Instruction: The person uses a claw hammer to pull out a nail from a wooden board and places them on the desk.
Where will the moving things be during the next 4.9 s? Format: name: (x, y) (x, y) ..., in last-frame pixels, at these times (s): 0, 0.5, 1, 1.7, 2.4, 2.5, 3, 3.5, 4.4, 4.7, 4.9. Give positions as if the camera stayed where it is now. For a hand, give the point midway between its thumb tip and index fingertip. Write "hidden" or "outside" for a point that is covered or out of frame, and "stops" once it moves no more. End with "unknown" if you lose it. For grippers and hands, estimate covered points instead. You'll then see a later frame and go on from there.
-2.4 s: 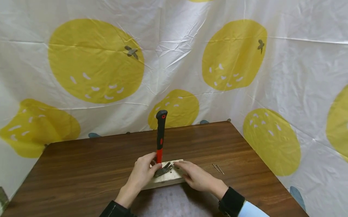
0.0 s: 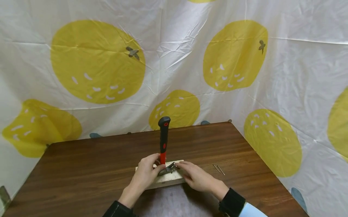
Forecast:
red and black claw hammer: (163, 150) (161, 150) (162, 150) (160, 150) (154, 148) (153, 148) (148, 148) (142, 149) (137, 149) (139, 150) (140, 150)
left hand: (163, 159) (163, 159) (163, 158) (164, 158) (162, 156) (161, 156) (159, 156) (156, 156) (155, 157) (157, 157) (158, 159)
right hand: (177, 165) (177, 166) (176, 167) (176, 168) (176, 167) (176, 167) (176, 168) (174, 161) (167, 159) stops

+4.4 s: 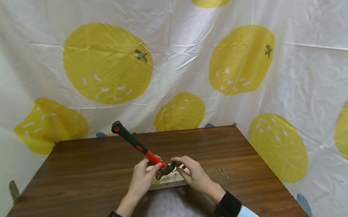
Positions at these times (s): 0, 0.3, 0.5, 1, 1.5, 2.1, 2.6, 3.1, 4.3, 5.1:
red and black claw hammer: (142, 149) (144, 150) (146, 151) (146, 152) (141, 151) (136, 152) (136, 151) (138, 152) (156, 155) (167, 157)
metal nail: (177, 165) (179, 166) (181, 166) (182, 163) hidden hidden hidden hidden (229, 173) (229, 173)
left hand: (160, 157) (162, 158) (163, 159) (162, 160) (156, 160) (151, 161) (151, 161) (152, 161) (162, 162) (170, 167)
right hand: (172, 160) (172, 162) (174, 162) (178, 158) (193, 157) (211, 165) (214, 166) (209, 163) (172, 163) (165, 164)

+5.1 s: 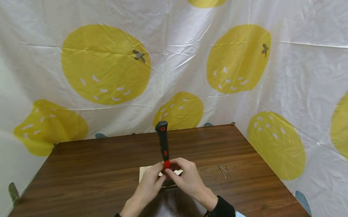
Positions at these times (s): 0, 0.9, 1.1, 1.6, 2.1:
red and black claw hammer: (166, 156) (170, 157) (175, 156) (191, 156) (201, 160)
left hand: (169, 166) (169, 166) (168, 165) (150, 167) (142, 170)
right hand: (164, 163) (167, 164) (171, 163) (186, 162) (196, 167)

